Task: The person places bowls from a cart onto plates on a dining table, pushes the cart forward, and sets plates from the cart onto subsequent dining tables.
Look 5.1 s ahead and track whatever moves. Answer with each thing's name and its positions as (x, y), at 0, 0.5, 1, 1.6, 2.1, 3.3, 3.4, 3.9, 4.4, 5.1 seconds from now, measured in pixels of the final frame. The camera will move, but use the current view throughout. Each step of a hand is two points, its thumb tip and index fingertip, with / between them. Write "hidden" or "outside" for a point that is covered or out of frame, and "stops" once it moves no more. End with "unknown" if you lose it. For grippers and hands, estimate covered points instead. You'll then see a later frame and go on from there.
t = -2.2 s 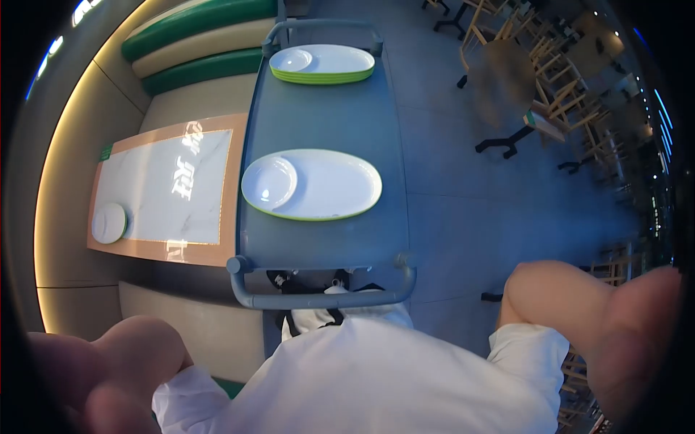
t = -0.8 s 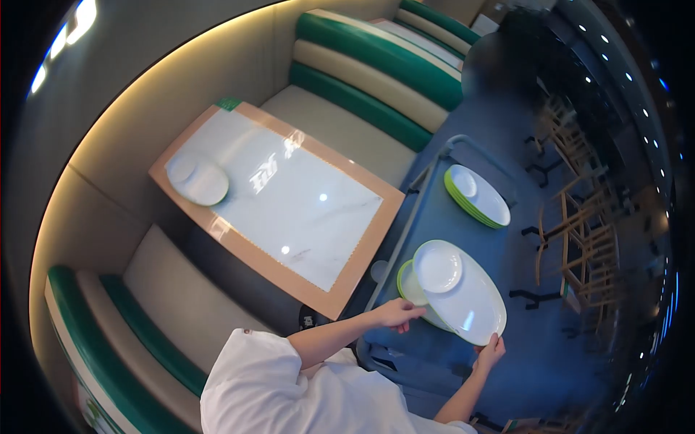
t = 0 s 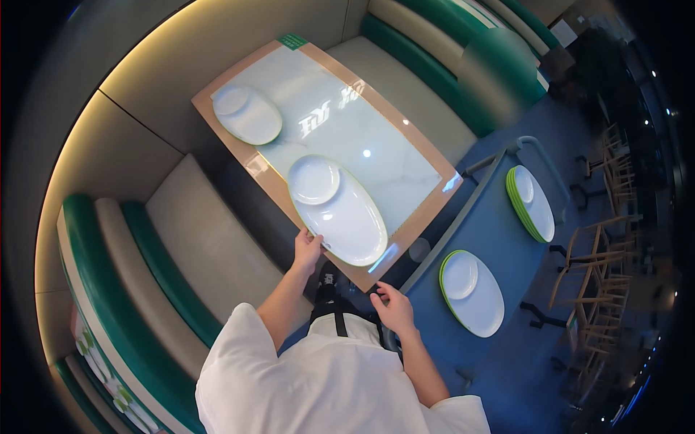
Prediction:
white oval plate with green rim: (472, 293) (472, 293) (472, 293) (472, 293) (479, 302) (396, 202) (386, 194) (366, 178) (355, 174) (295, 88)
left hand: (323, 237)/(320, 226) (317, 229)/(312, 219) (318, 231)/(313, 223) (325, 227)/(308, 222) (446, 282)/(438, 258) (341, 188)/(345, 181) (332, 182)/(336, 175) (315, 152)/(320, 142) (304, 160)/(304, 146) (264, 81)/(267, 69)
right hand: (376, 293)/(383, 280) (377, 299)/(379, 291) (379, 299)/(379, 295) (394, 311)/(394, 305) (494, 323)/(500, 328) (458, 261)/(463, 258) (452, 251)/(451, 248) (412, 241)/(413, 241) (407, 226)/(403, 227) (321, 130)/(326, 131)

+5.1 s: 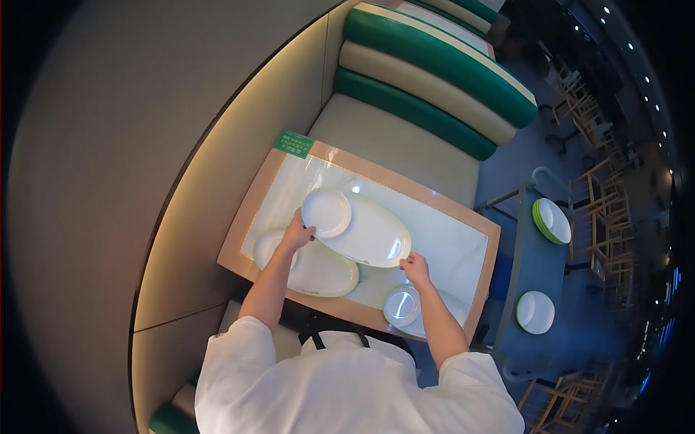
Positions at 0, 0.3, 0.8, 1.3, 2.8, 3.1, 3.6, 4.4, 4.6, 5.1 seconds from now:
white oval plate with green rim: (356, 227) (330, 214) (328, 203) (333, 198) stops
white oval plate with green rim: (534, 312) (534, 312) (534, 312) (534, 312) (540, 306) (535, 292) (484, 286) (437, 262) (436, 259) (435, 256)
left hand: (314, 228)/(304, 207) (289, 214)/(283, 199) (288, 204)/(281, 191) (289, 203)/(273, 204) (495, 338)/(492, 332) (509, 321)/(500, 305) (439, 314)/(439, 303) (400, 264)/(394, 250) (399, 259)/(397, 246) (401, 251)/(400, 242)
right hand: (402, 260)/(403, 256) (373, 247)/(375, 245) (370, 232)/(373, 232) (395, 245)/(401, 240) (532, 324)/(530, 323) (523, 317)/(521, 311) (509, 309)/(501, 303) (467, 281)/(471, 279) (466, 280)/(471, 280) (460, 279)/(466, 281)

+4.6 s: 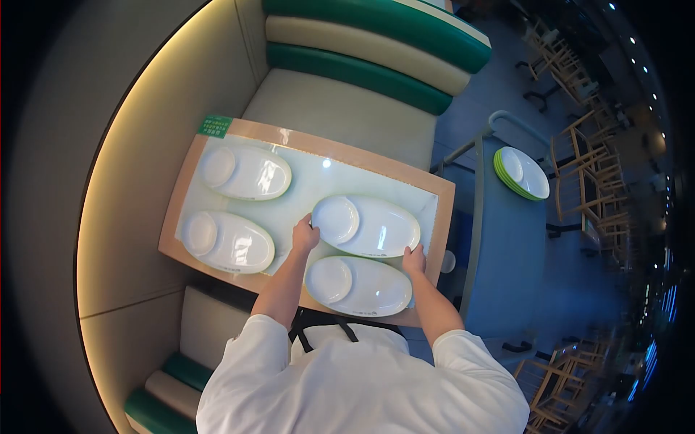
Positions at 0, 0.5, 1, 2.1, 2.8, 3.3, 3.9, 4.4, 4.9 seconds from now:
gray serving cart: (510, 245) (510, 245) (510, 245) (507, 253) (522, 184) (522, 155) (525, 119) (521, 92) (518, 72)
left hand: (316, 228)/(314, 215) (318, 220)/(318, 209) (319, 235)/(311, 225) (490, 371)/(501, 356) (529, 289)/(531, 278) (540, 235)/(536, 225) (541, 164)/(537, 162) (539, 120)/(535, 119) (536, 90)/(532, 90)
right hand: (407, 247)/(416, 247) (404, 247)/(413, 248) (446, 301)/(463, 295) (513, 358)/(515, 357) (544, 279)/(544, 277) (560, 229)/(559, 231) (564, 175)/(563, 180) (561, 133)/(560, 138) (553, 104)/(553, 108)

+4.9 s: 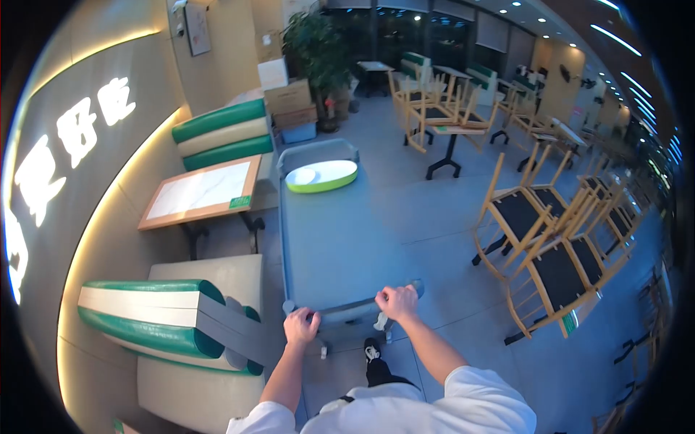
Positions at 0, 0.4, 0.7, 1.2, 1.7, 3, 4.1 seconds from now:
gray serving cart: (335, 233) (332, 201) (327, 187) (316, 169) (311, 158) (297, 135) (297, 135)
white oval plate with green rim: (321, 174) (321, 174) (321, 174) (321, 174) (321, 174) (293, 103) (278, 122)
left hand: (317, 314)/(313, 315) (318, 259)/(314, 262) (311, 230)/(308, 234) (294, 194)/(293, 197) (290, 181)/(289, 183) (282, 165)/(281, 166) (267, 155)/(267, 153)
right hand: (379, 294)/(386, 297) (371, 241)/(377, 245) (359, 215)/(365, 220) (336, 183)/(344, 188) (326, 158)/(330, 159) (303, 134)/(303, 130) (310, 143)/(319, 140)

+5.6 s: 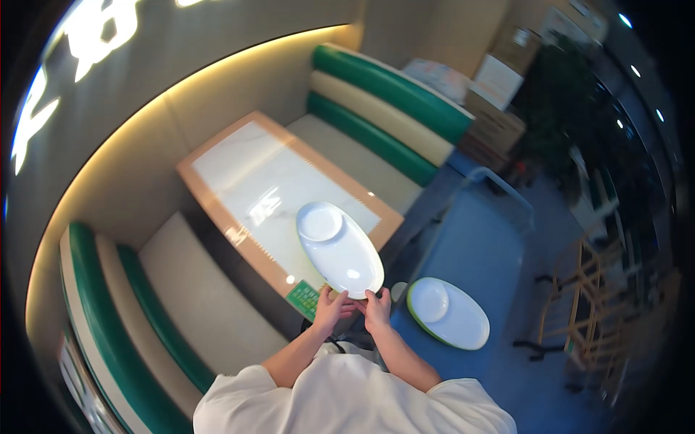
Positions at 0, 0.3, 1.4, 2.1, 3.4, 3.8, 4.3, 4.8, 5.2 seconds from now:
white oval plate with green rim: (340, 250) (293, 253) (244, 210) (220, 171) stops
white oval plate with green rim: (448, 314) (448, 314) (448, 314) (448, 314) (452, 313) (457, 315) (393, 292) (295, 256) (300, 247)
left hand: (345, 290)/(336, 284) (310, 294)/(304, 290) (255, 240)/(251, 237) (277, 247)/(270, 231) (412, 305)/(409, 290) (419, 311)/(422, 296) (336, 275)/(328, 261) (321, 288)/(323, 295) (310, 284)/(314, 290)
right hand: (367, 291)/(374, 287) (329, 290)/(339, 284) (360, 291)/(363, 285) (421, 330)/(429, 326) (477, 341)/(488, 335) (479, 340)/(489, 333) (445, 318)/(443, 309) (330, 284)/(333, 280) (322, 283)/(326, 284)

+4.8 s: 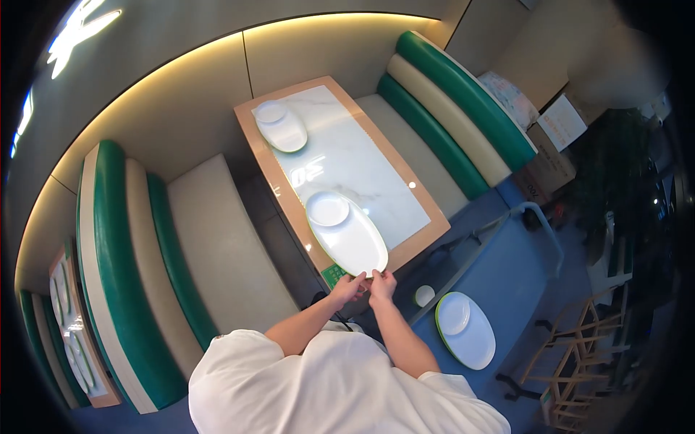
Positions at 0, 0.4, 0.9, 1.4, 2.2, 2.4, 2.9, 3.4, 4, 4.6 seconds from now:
white oval plate with green rim: (346, 233) (351, 225) (344, 177) (336, 125) (333, 110) stops
white oval plate with green rim: (466, 330) (466, 330) (466, 330) (466, 330) (466, 330) (466, 330) (465, 332) (503, 321) (378, 257) (325, 219)
left hand: (365, 272)/(362, 279) (352, 265)/(352, 271) (347, 214)/(348, 219) (341, 148)/(341, 151) (346, 261)/(346, 242) (388, 284)/(383, 279) (438, 316)/(439, 297) (473, 295)/(476, 280) (382, 299)/(374, 283) (330, 257)/(323, 246)
right hand: (372, 270)/(375, 267) (363, 267)/(365, 268) (404, 279)/(404, 276) (421, 314)/(419, 312) (490, 367)/(490, 366) (489, 365)/(493, 368) (484, 364)/(483, 363) (517, 361)/(515, 356) (395, 300)/(398, 294) (420, 293)/(419, 290)

